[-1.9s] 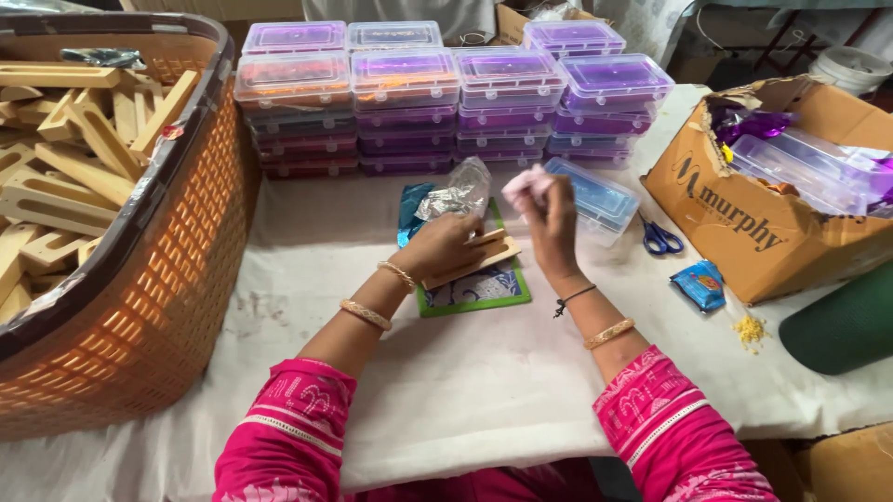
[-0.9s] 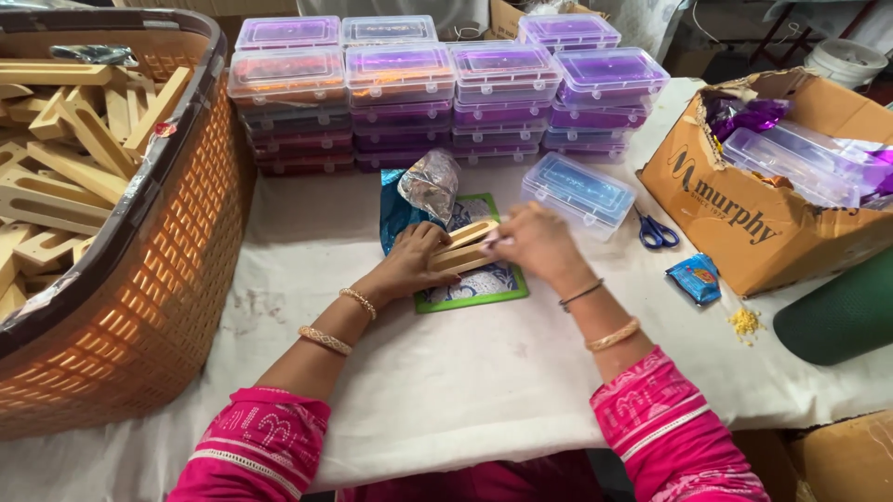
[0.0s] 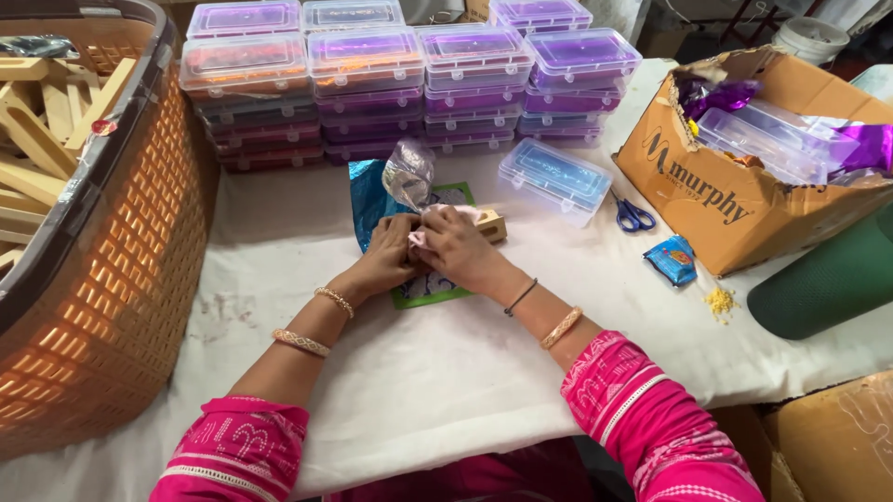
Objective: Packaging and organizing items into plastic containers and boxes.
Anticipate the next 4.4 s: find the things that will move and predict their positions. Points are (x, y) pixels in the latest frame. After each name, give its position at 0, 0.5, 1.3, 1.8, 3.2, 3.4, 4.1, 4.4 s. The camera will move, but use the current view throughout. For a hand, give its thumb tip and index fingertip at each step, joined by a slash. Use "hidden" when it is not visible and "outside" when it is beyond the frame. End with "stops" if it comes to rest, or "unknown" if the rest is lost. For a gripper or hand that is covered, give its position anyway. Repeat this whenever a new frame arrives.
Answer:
slotted wooden block: (463, 231) (455, 238) (449, 233) (456, 233) (450, 231) (437, 236) stops
pink cloth: (440, 223) (484, 183) (480, 216) (488, 183) (513, 202) (457, 185) (374, 183) (312, 180)
left hand: (433, 269)/(425, 224) (434, 257)/(428, 235) (418, 241)/(418, 226) (422, 245)/(420, 231) (427, 255)/(416, 235) (431, 254)/(419, 232) (355, 178)/(368, 177) (255, 163)/(259, 159)
right hand: (425, 248)/(430, 233) (481, 193)/(489, 185) (489, 222)/(488, 198) (489, 194)/(495, 175) (517, 212)/(506, 204) (459, 209)/(456, 173) (444, 257)/(435, 194) (444, 255)/(440, 200)

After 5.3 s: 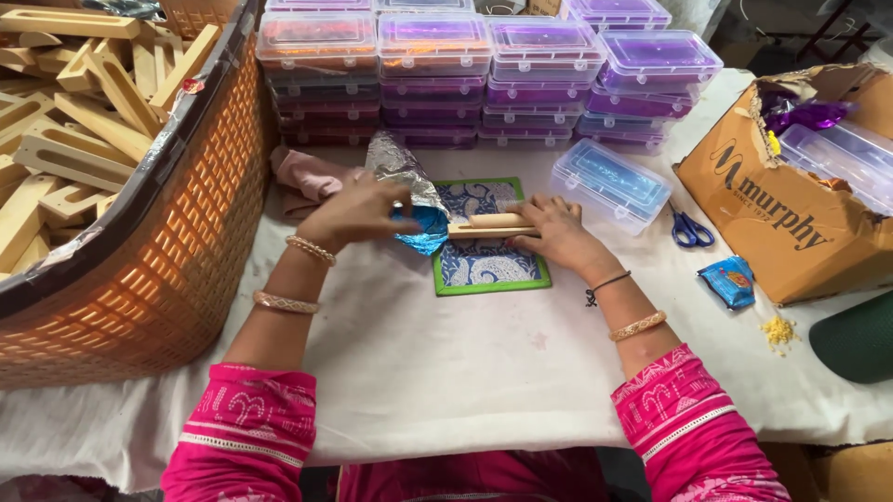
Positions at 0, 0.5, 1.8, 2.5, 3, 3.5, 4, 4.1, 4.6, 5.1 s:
slotted wooden block: (498, 226) (516, 197) (502, 222) (491, 232) (502, 229) (489, 231) (482, 235) (484, 234) stops
blue and silver foil sheet: (410, 202) (431, 190) (487, 255) (485, 253) (485, 253) (485, 253) (483, 251) (483, 248) (485, 245) (486, 209)
left hand: (408, 220)/(397, 204) (426, 214)/(430, 201) (507, 181)/(512, 171) (465, 256)/(470, 220) (458, 239)/(459, 220) (453, 240)/(447, 224) (445, 210)/(439, 199) (448, 207)/(445, 196) (450, 189)/(447, 170) (445, 172)/(441, 157)
right hand: (510, 243)/(507, 210) (525, 220)/(539, 204) (514, 240)/(523, 222) (508, 248)/(511, 220) (540, 246)/(543, 220) (528, 242)/(530, 218) (522, 249)/(521, 222) (525, 247)/(524, 220) (529, 245)/(528, 219) (529, 241)/(527, 216)

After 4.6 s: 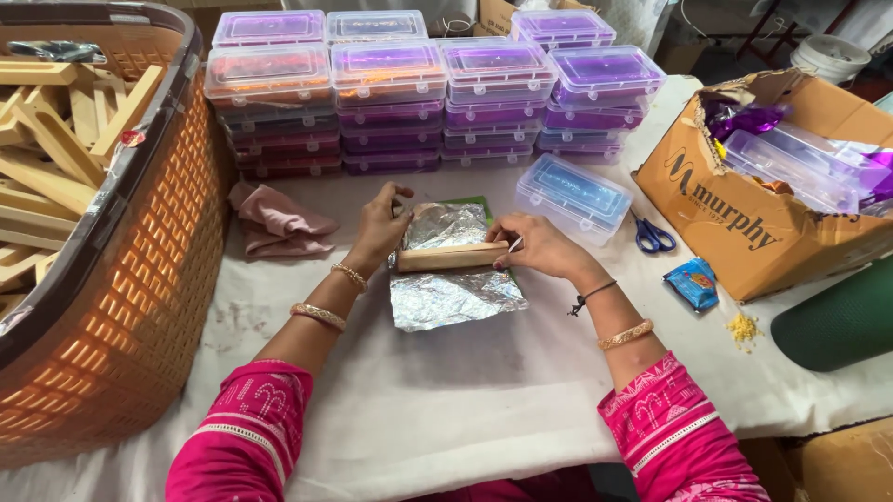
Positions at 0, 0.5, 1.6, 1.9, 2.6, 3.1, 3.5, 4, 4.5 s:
blue and silver foil sheet: (452, 269) (448, 235) (448, 245) (450, 255) (448, 247) (446, 241) stops
left hand: (412, 214)/(407, 195) (403, 200)/(397, 186) (425, 272)/(424, 254) (414, 275)/(419, 253) (412, 273)/(416, 253) (410, 272)/(414, 254) (414, 259)/(409, 257) (411, 264)/(409, 255) (409, 256)/(407, 240)
right hand: (495, 266)/(491, 240) (495, 262)/(490, 237) (493, 270)/(493, 243) (491, 269)/(490, 244) (490, 271)/(487, 246) (480, 287)/(472, 255) (472, 253)/(482, 237) (476, 250)/(479, 231) (477, 247)/(478, 219)

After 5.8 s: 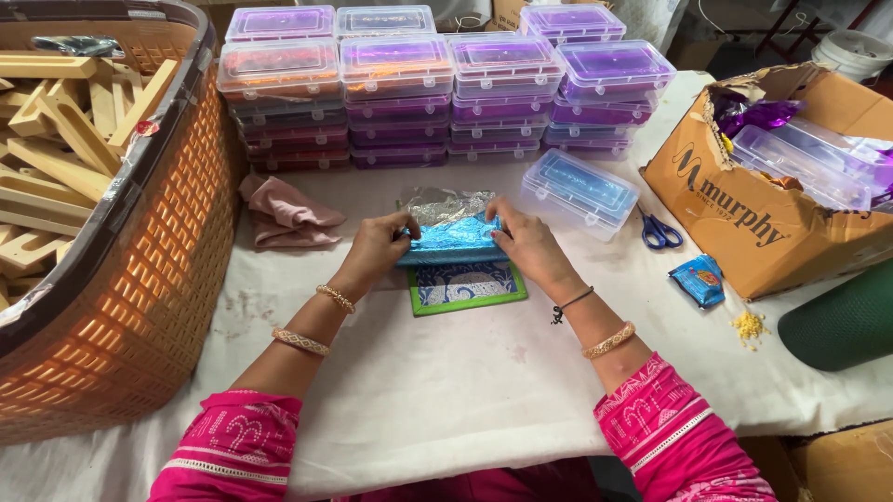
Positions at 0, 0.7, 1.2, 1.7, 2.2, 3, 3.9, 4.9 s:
left hand: (409, 238)/(415, 234) (415, 236)/(414, 231) (443, 270)/(438, 247) (442, 268)/(438, 248) (434, 262)/(424, 245) (422, 253)/(415, 240) (419, 251)/(414, 246) (417, 267)/(410, 246)
right hand: (491, 234)/(494, 216) (490, 236)/(484, 239) (502, 231)/(506, 224) (481, 266)/(485, 235) (483, 263)/(492, 242) (482, 243)/(497, 237) (483, 240)/(503, 244) (484, 238)/(506, 241)

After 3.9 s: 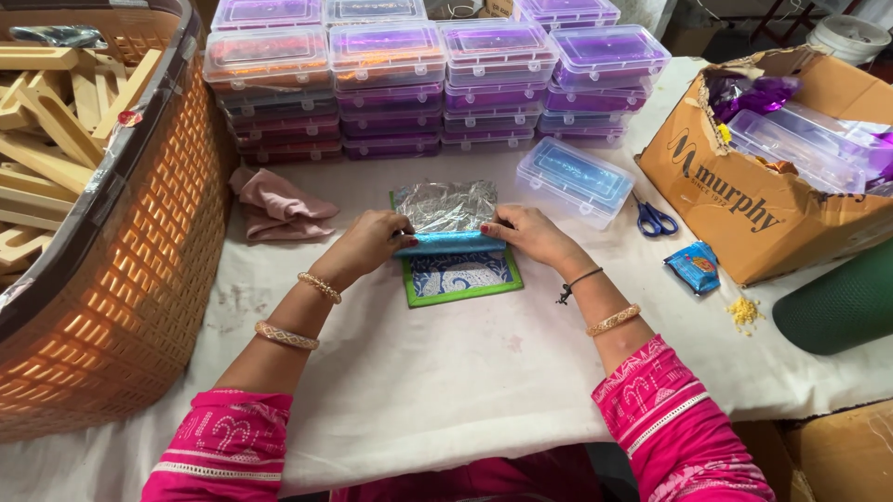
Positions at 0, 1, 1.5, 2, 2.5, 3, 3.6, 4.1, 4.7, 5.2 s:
right hand: (480, 229)/(500, 233) (481, 226)/(504, 231) (482, 225)/(503, 228) (481, 223)/(505, 228) (482, 221)/(490, 217) stops

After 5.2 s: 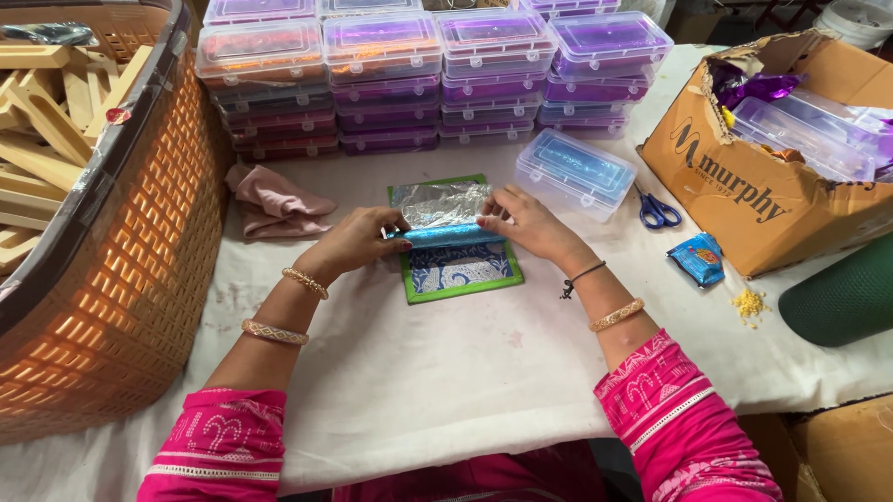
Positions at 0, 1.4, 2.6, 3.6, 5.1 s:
blue and silver foil sheet: (444, 218) (455, 217) (462, 210) (454, 214) (443, 219)
left hand: (410, 246)/(406, 231) (444, 254)/(446, 221) (439, 243)/(444, 220) (445, 259)/(451, 232) (410, 211)/(410, 202)
right hand: (478, 223)/(490, 215) (479, 245)/(487, 220) (494, 188)/(489, 184) (485, 208)/(487, 176) (469, 246)/(471, 226)

